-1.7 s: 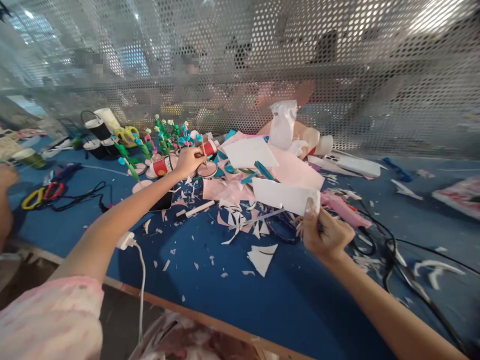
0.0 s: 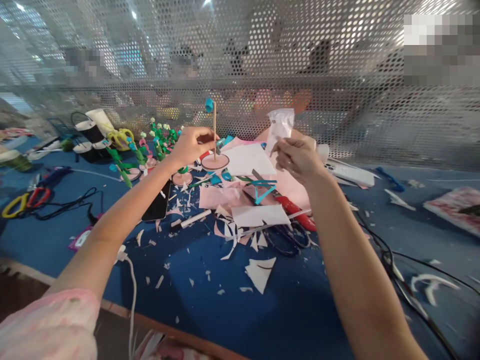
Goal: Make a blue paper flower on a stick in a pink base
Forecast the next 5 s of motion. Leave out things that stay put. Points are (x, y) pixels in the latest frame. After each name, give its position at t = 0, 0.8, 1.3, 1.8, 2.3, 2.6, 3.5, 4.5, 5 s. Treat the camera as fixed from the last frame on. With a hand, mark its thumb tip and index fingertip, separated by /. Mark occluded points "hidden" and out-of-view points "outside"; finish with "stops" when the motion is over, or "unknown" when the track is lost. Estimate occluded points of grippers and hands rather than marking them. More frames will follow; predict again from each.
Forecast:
blue paper flower on stick with pink base: (215, 143) (213, 144) (219, 143) (217, 142) (220, 145) (223, 150) (223, 151) (213, 145) (214, 143)
left hand: (218, 144)/(217, 143) (216, 145)/(213, 145) (227, 142)/(221, 141) (227, 142)/(219, 142) (227, 146)/(221, 145) (230, 152)/(225, 150) (230, 153)/(224, 152) (214, 144)/(212, 144) (215, 142)/(213, 142)
right hand: (275, 135)/(275, 151) (317, 121)/(309, 136) (251, 147)/(229, 163) (245, 159)/(246, 174) (255, 146)/(241, 159) (235, 160)/(229, 165) (233, 164)/(227, 165) (182, 207)/(192, 186) (193, 189)/(190, 195)

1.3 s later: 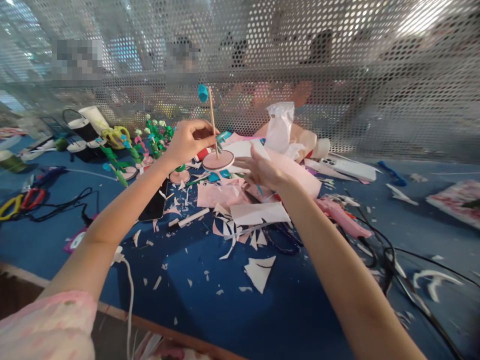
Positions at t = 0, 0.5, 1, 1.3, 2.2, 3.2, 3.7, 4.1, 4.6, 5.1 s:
blue paper flower on stick with pink base: (215, 139) (214, 139) (216, 141) (220, 147) (220, 148) (209, 141) (211, 139) (195, 149) (176, 147) (187, 168)
small pink paper piece: (218, 194) (218, 194) (218, 194) (218, 194) (218, 194) (218, 194) (218, 194) (218, 195) (218, 197) (233, 189)
left hand: (224, 138)/(217, 138) (224, 139)/(215, 139) (224, 142)/(217, 142) (227, 148)/(222, 146) (227, 150)/(221, 149) (210, 141)/(209, 140) (212, 139)/(210, 138) (197, 149)/(194, 149) (179, 148)/(177, 147) (189, 168)/(187, 171)
right hand: (249, 143)/(227, 160) (243, 155)/(244, 171) (254, 141)/(239, 156) (232, 157)/(226, 162) (231, 161)/(225, 162) (179, 207)/(189, 184) (191, 188)/(188, 193) (214, 191)/(222, 182) (179, 206)/(173, 194) (206, 191)/(208, 179)

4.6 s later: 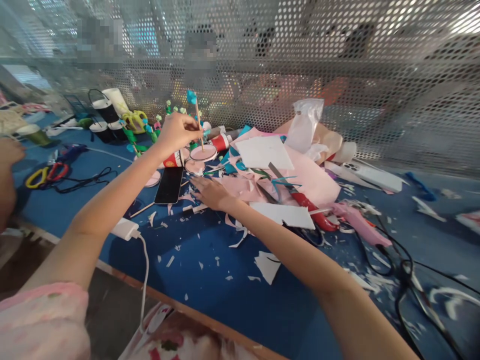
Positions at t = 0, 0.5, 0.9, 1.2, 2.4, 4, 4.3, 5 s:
blue paper flower on stick with pink base: (200, 134) (208, 156) (206, 160) (218, 165) (223, 165) (232, 160) stops
small pink paper piece: (240, 187) (255, 181) (258, 178) (260, 177) (262, 179) (254, 180) (256, 182) (250, 184)
white square sheet: (264, 153) (264, 153) (264, 153) (264, 153) (264, 153) (264, 153) (264, 153) (281, 143)
red-handled scissors: (300, 199) (300, 199) (300, 199) (300, 199) (300, 199) hidden (309, 186) (312, 192)
left hand: (202, 135)/(200, 134) (209, 157)/(207, 159) (209, 161)/(206, 163) (220, 164)/(217, 167) (226, 166)/(221, 168) (273, 214)/(268, 181) (267, 202)/(261, 179) (272, 168)/(285, 160)
right hand: (194, 193)/(189, 181) (222, 182)/(224, 170) (228, 178)/(231, 171) (232, 176)/(234, 169) (236, 177)/(236, 171) unknown

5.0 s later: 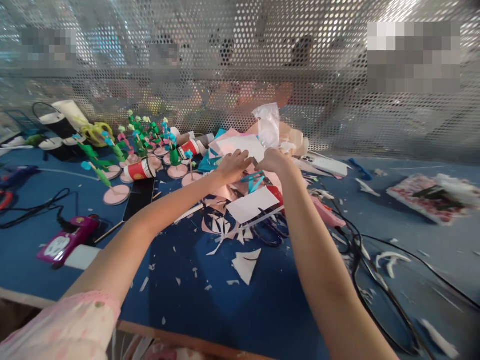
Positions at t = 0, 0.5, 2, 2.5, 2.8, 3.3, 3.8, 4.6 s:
green paper rectangle: hidden hidden (247, 132) (266, 125) (269, 129) (275, 138) (238, 134) (222, 74)
white square sheet: (241, 146) (246, 141) hidden (254, 149) stops
left hand: (240, 169)/(250, 161) (244, 142)/(246, 144) (236, 98)/(237, 107) (226, 120)/(230, 129) (238, 134)/(234, 129) (263, 159)/(264, 122) (239, 174)/(244, 130) (238, 129)/(235, 48)

